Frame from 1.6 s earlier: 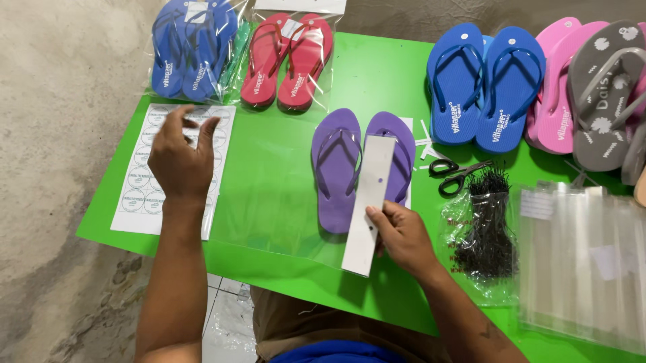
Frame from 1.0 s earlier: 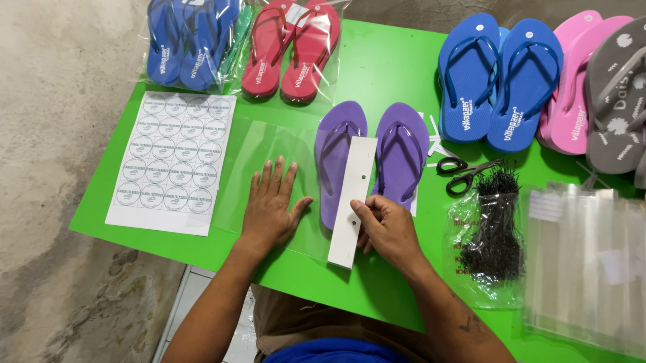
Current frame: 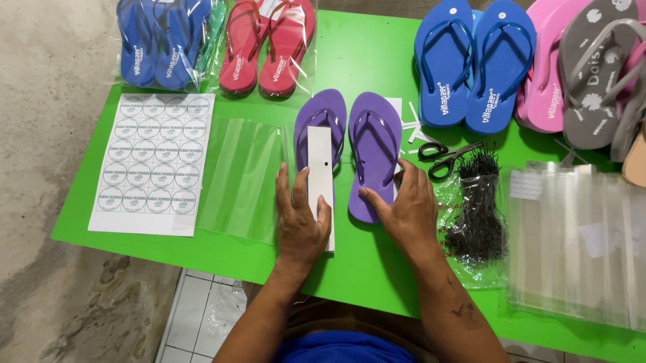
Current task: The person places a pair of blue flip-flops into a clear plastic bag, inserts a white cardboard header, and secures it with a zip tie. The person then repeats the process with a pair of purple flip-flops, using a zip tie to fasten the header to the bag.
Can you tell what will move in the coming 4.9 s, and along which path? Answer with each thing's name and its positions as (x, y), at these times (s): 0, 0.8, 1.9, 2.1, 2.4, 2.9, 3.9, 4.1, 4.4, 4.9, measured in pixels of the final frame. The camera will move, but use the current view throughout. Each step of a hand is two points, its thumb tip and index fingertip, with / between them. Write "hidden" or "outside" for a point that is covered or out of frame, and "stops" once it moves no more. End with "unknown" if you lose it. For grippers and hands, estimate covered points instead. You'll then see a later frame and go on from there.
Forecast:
clear plastic bag with white header: (268, 184) (269, 181) (264, 183) (264, 183) (269, 174) (268, 170) (258, 183) stops
purple flip-flop: (317, 151) (320, 154) (315, 153) (315, 153) (349, 153) (351, 151) (347, 158) (345, 158) (349, 150) (341, 133)
purple flip-flop: (373, 156) (369, 158) (374, 155) (393, 151) (427, 143) (417, 148) (400, 154) (398, 154) (398, 156) (396, 139)
left hand: (323, 200)/(301, 169) (335, 210)/(305, 173) (349, 261)/(342, 234) (350, 267)/(326, 235) (346, 258)/(309, 222) (346, 209)/(312, 178) (349, 211)/(316, 191) (347, 207)/(314, 189) (348, 193)/(335, 181) (349, 193)/(340, 181)
right hand: (361, 193)/(402, 160) (373, 185)/(393, 159) (385, 175)/(398, 154) (402, 172)/(416, 151) (438, 167)/(454, 146) (427, 169)/(445, 148) (393, 180)/(422, 157) (395, 183)/(416, 164) (392, 179)/(398, 165) (393, 176)/(394, 155)

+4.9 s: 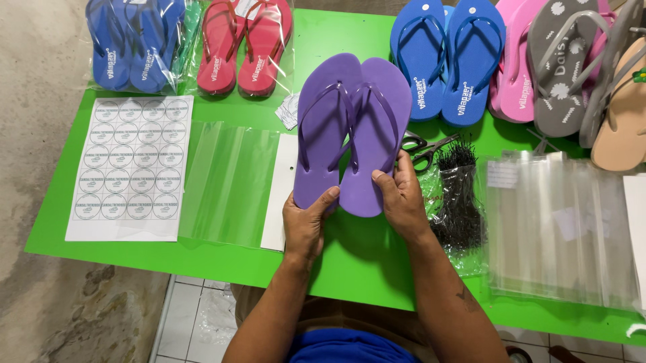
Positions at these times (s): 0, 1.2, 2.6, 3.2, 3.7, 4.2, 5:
clear plastic bag with white header: (237, 186) (237, 186) (244, 183) (243, 181) (245, 192) (248, 198) (266, 208)
purple flip-flop: (325, 131) (312, 126) (427, 199) (420, 198) (405, 207) (395, 198) (372, 218)
purple flip-flop: (376, 135) (379, 134) (435, 132) (429, 135) (398, 151) (386, 145) (365, 162)
left hand: (333, 190)/(325, 179) (335, 196)/(326, 182) (302, 181)/(270, 143) (278, 185)/(268, 148) (312, 188)/(298, 158) (314, 191)/(299, 155) (334, 193)/(317, 154)
right hand: (377, 172)/(377, 151) (385, 166)/(384, 141) (501, 144)/(488, 143) (492, 145)/(479, 144) (459, 148)/(444, 148) (442, 139)/(434, 146) (418, 158)/(405, 170)

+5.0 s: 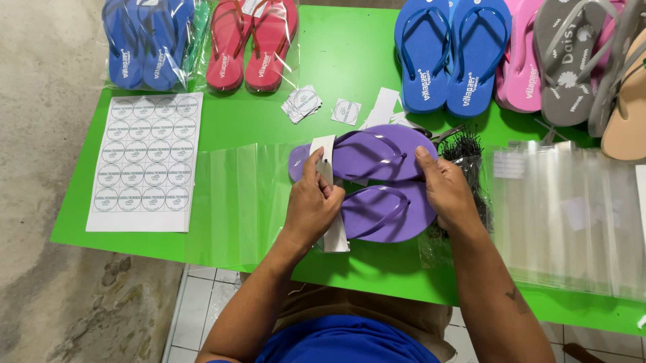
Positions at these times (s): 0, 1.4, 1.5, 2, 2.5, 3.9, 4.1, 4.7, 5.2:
clear plastic bag with white header: (266, 202) (271, 193) (269, 192) (270, 194) (272, 184) (296, 191) (292, 190) (292, 189) (287, 187)
purple flip-flop: (376, 214) (345, 221) (344, 221) (342, 230) (338, 233) (316, 227) (304, 222) (302, 219) (278, 201)
purple flip-flop: (365, 156) (315, 172) (315, 172) (319, 177) (327, 180) (315, 176) (316, 165) (317, 165) (304, 165)
left hand: (335, 188)/(318, 149) (337, 195)/(312, 150) (337, 195)/(312, 152) (336, 244)/(306, 193) (312, 258)/(294, 215) (336, 282)/(323, 242) (335, 281)/(322, 242) (334, 280)/(317, 240) (333, 282)/(326, 244)
right hand: (421, 152)/(408, 165) (390, 205)/(391, 187) (387, 201)/(384, 190) (386, 198)/(380, 204) (390, 205)/(384, 210) (378, 204)/(374, 213) (375, 199)/(370, 204) (364, 241)/(362, 247) (353, 233)/(353, 222)

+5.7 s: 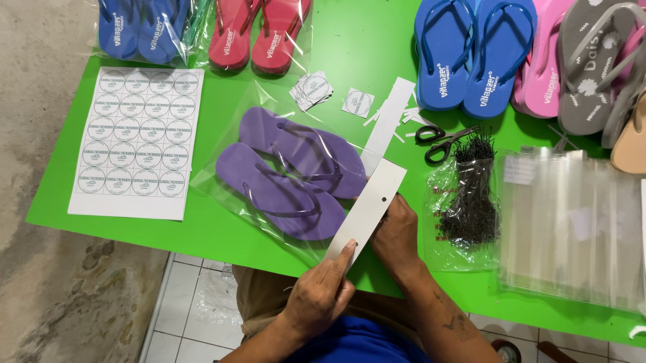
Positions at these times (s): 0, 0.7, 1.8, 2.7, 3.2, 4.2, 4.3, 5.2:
left hand: (346, 278)/(350, 240) (249, 143)/(218, 147) (251, 145)/(222, 134) (250, 148)/(234, 132) (258, 150)/(246, 129) (278, 130)/(269, 104) (278, 130)/(269, 104) (300, 106)/(292, 92)
right hand: (365, 205)/(365, 195) (350, 221)/(351, 203) (358, 225)/(361, 204) (356, 224)/(357, 189) (336, 226)/(347, 185) (335, 220)/(348, 182) (334, 221)/(349, 182) (383, 256)/(387, 239)

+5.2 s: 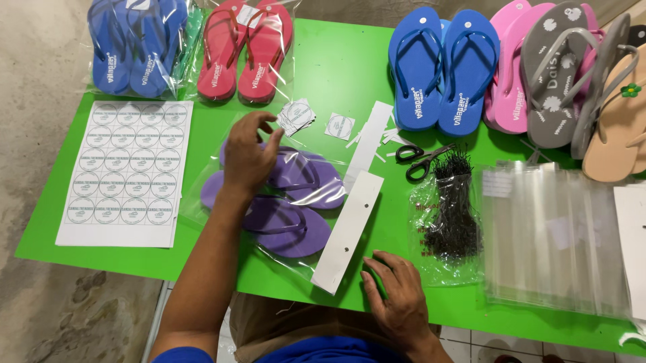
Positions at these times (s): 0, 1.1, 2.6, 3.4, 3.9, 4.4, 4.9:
clear plastic bag with white header: (283, 207) (283, 207) (274, 203) stops
small square printed label: (339, 126) (336, 112) (355, 231) (312, 212) (307, 211) stops
left hand: (279, 133)/(271, 121) (340, 125)/(336, 101) (332, 274)/(314, 238) (333, 276)/(326, 241) (331, 278)/(332, 253) (343, 289)/(340, 264) (349, 302)/(332, 261)
right hand: (365, 275)/(368, 258) (366, 272)/(371, 257) (359, 231)/(356, 240) (325, 220)/(330, 225) (343, 251)/(339, 200) (344, 240)/(348, 211) (349, 208)/(361, 217)

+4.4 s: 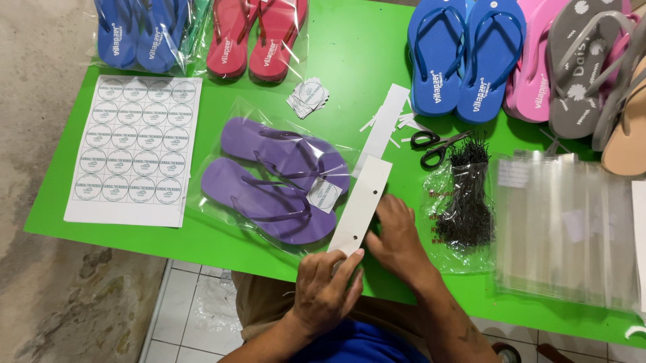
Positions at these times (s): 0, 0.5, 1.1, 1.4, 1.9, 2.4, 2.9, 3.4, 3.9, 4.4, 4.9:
clear plastic bag with white header: (288, 182) (288, 184) (288, 186) (290, 189) (294, 210) (295, 208) (300, 210) (314, 204) (333, 214) stops
purple flip-flop: (268, 202) (268, 202) (268, 202) (274, 204) (283, 232) (284, 234) (300, 236) (336, 220) (360, 226) stops
purple flip-flop: (286, 156) (286, 156) (286, 156) (292, 159) (291, 178) (292, 181) (271, 193) (283, 206) (306, 226) stops
small square printed label: (323, 195) (323, 195) (323, 195) (329, 192) (334, 202) (336, 202) (324, 182) (321, 162) (331, 172) (332, 169) (329, 174)
left hand: (359, 274)/(359, 249) (365, 288)/(348, 247) (324, 165)/(309, 127) (275, 105)/(250, 109) (317, 133)/(294, 145) (352, 151)/(348, 151) (303, 123)/(302, 127) (270, 124)/(273, 129) (293, 141)/(298, 139) (303, 151)/(298, 138) (310, 163)/(301, 140)
right hand: (360, 226)/(365, 197) (366, 193)/(378, 204) (365, 193)/(380, 202) (367, 191)/(383, 202) (367, 191)/(383, 199) (369, 192)/(385, 191) (402, 175)/(398, 165) (400, 150)/(402, 143) (382, 137)/(380, 139) (373, 145)/(375, 138) (367, 156)/(368, 137)

